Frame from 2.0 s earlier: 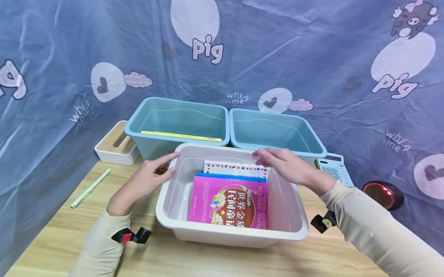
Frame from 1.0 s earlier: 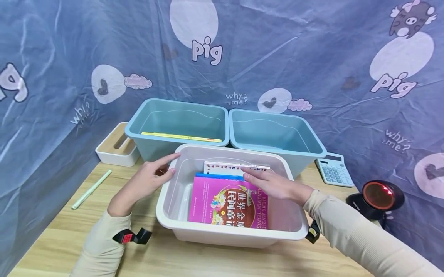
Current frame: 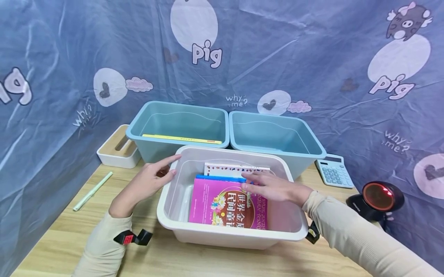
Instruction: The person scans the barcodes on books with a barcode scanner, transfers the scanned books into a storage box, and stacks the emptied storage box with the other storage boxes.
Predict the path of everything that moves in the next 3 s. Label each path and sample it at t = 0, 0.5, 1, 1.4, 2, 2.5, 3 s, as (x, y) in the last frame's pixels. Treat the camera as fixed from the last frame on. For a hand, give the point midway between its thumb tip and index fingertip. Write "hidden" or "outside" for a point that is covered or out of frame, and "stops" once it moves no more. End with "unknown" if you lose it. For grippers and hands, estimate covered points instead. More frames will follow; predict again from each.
pink book: (229, 207) (229, 207) (229, 207) (230, 206) (233, 192) (257, 160) (306, 137)
right hand: (247, 180) (246, 187) (247, 189) (248, 191) (261, 175) (295, 147) (356, 125)

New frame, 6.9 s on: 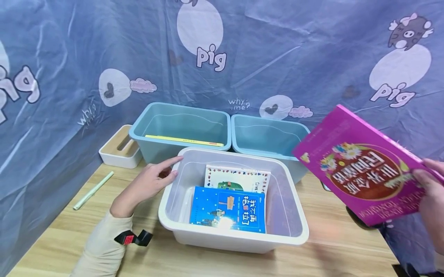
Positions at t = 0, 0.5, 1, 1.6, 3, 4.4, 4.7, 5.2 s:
pink book: hidden (291, 131) (237, 108) (203, 97) (186, 127) (183, 137) (188, 136) (188, 136)

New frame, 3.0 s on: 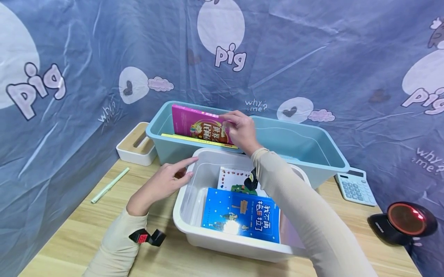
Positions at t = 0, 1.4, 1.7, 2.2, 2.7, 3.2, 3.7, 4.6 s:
pink book: (203, 129) (199, 138) (204, 138) stops
right hand: (226, 119) (218, 137) (223, 136) (242, 149) (249, 179) (244, 188) (242, 190) (213, 182)

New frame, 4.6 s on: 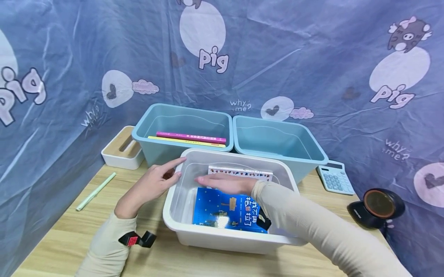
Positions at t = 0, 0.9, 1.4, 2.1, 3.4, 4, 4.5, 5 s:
blue book: (230, 210) (231, 210) (236, 215) (239, 218) (244, 196) (297, 147) (363, 166) (368, 212)
white book with green picture: (239, 174) (239, 174) (235, 192) (234, 214) stops
right hand: (201, 181) (199, 179) (224, 187) (247, 210) (259, 176) (332, 130) (414, 151) (410, 204)

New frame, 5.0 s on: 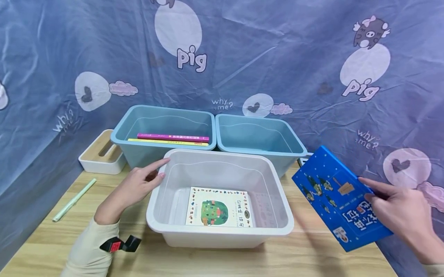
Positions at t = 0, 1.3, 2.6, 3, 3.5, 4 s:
blue book: (343, 199) (347, 224) (261, 125) (208, 108) (183, 101) (169, 110)
right hand: (377, 187) (384, 215) (289, 109) (230, 87) (202, 83) (188, 95)

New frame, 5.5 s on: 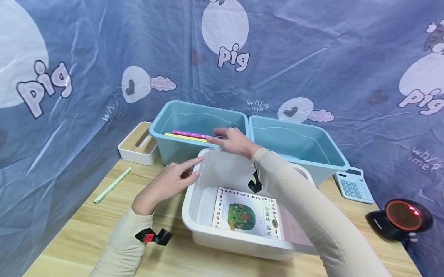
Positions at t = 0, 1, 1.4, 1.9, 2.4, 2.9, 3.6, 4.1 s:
white book with green picture: (247, 215) (247, 215) (247, 215) (247, 215) (247, 215) (247, 215) (251, 216) (259, 223)
right hand: (213, 134) (213, 174) (213, 181) (212, 185) (213, 184) (219, 186) (227, 179) (240, 194)

